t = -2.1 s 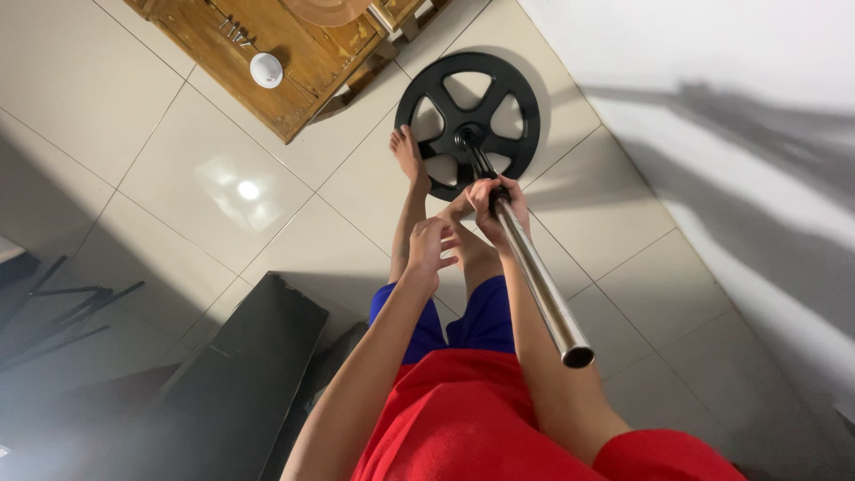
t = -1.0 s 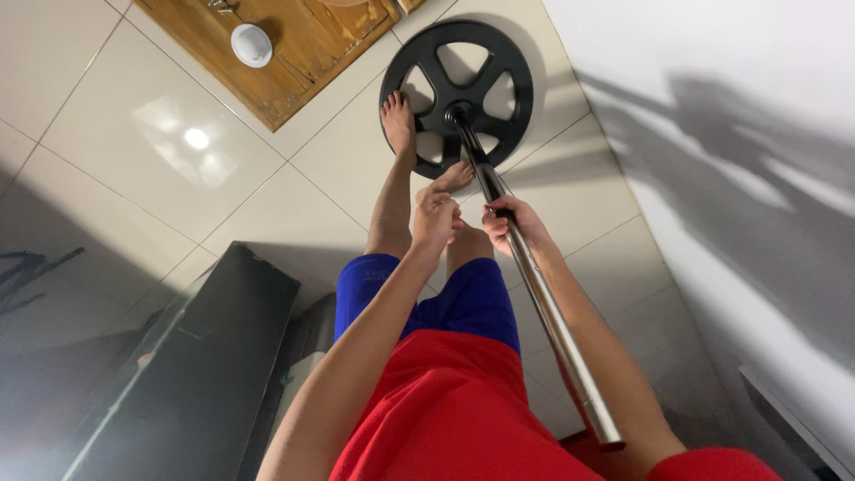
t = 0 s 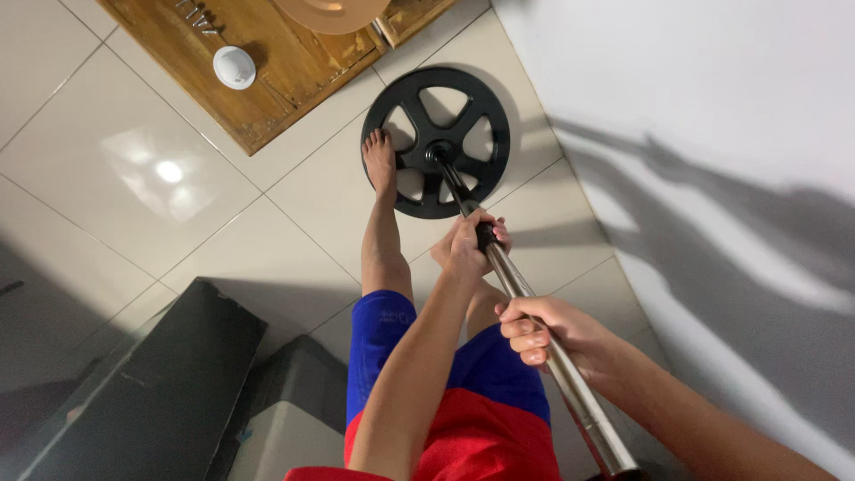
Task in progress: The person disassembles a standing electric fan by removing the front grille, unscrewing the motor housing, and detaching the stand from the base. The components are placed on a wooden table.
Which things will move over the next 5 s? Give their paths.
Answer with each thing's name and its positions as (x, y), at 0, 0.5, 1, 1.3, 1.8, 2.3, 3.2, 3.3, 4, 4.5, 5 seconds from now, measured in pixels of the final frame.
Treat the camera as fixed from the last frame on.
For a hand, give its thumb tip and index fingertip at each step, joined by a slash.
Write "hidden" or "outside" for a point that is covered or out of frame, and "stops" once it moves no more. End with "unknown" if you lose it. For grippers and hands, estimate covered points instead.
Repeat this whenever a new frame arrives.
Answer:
chrome fan stand pole: (534, 318) (536, 307) (534, 309) (513, 291) (468, 280) (485, 290) (482, 314) (478, 309) (478, 337) (498, 351) (515, 356)
black plastic locking collar: (482, 234) (481, 220) (486, 219) (473, 211) (481, 214) (487, 213) (511, 232) (501, 230) (499, 244) (524, 236) (526, 242)
left hand: (493, 221)/(497, 225) (474, 197)/(482, 208) (494, 200)/(494, 208) (438, 212)/(437, 177) (561, 266)/(555, 271) (576, 277)/(568, 308) (589, 296)/(581, 323) (590, 296)/(580, 321) (611, 331)/(593, 351) (646, 339)/(624, 367) (657, 366)/(646, 388)
right hand: (511, 321)/(508, 323) (507, 290)/(499, 291) (508, 281)/(499, 291) (524, 273)/(530, 223) (498, 229)/(501, 222) (502, 235)/(522, 221) (520, 233)/(538, 237) (511, 235)/(527, 239) (508, 266)/(508, 247) (521, 261)/(542, 224) (557, 236)/(523, 247)

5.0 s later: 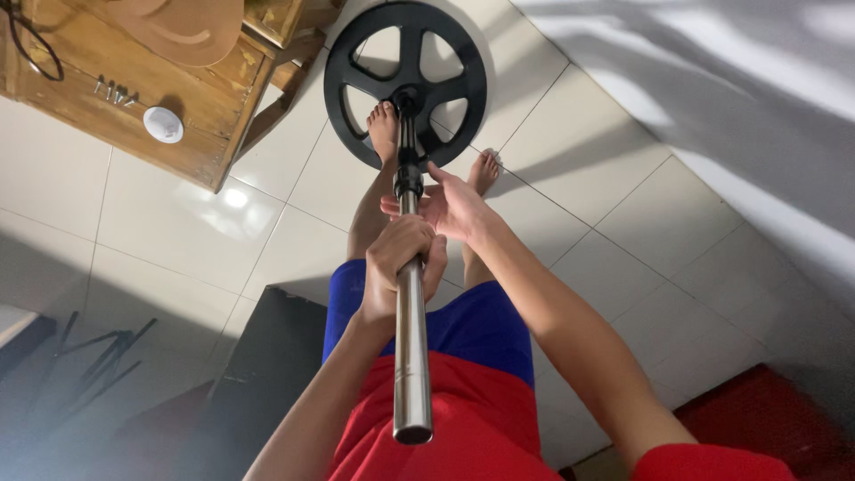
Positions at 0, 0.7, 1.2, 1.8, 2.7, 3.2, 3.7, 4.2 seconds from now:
chrome fan stand pole: (410, 281) (473, 260) (473, 260) (473, 260) (456, 253) (383, 216) (371, 200) (362, 174)
black plastic locking collar: (407, 182) (437, 194) (431, 186) (415, 192) (425, 207) (397, 231) (393, 221) (384, 198)
left hand: (439, 239)/(426, 260) (422, 275)/(439, 228) (393, 188)/(404, 183) (400, 203)/(431, 200) (379, 214)/(391, 206) (341, 189)/(359, 169) (345, 180)/(401, 166) (351, 216)/(354, 179)
right hand: (431, 166)/(412, 187) (429, 152)/(437, 178) (434, 144)/(444, 155) (412, 146)/(407, 166) (399, 190)/(405, 203) (368, 203)/(381, 235) (372, 194)/(382, 219) (378, 168)/(388, 201)

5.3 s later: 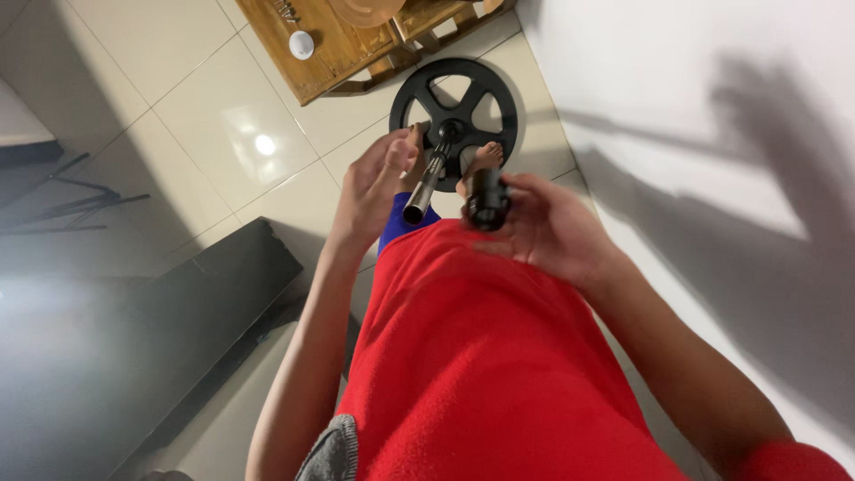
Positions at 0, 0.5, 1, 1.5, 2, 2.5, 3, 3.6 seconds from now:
chrome fan stand pole: (429, 182) (422, 163) (429, 150) (417, 138) (408, 147) (424, 165) stops
black plastic locking collar: (486, 199) (550, 162) (564, 179) (603, 240) (578, 277) (546, 267) stops
left hand: (404, 144)/(407, 130) (417, 157)/(427, 135) (425, 160)/(419, 129) (418, 144)/(402, 136) (416, 155)/(404, 139) (396, 166)/(401, 164) (414, 179)/(409, 166) (416, 188)/(411, 182)
right hand: (513, 173)/(478, 192) (579, 147)/(533, 156) (597, 166)/(550, 171) (635, 229)/(590, 228) (608, 263)/(572, 260) (572, 254)/(537, 257) (569, 253)/(538, 255) (573, 257)/(545, 257)

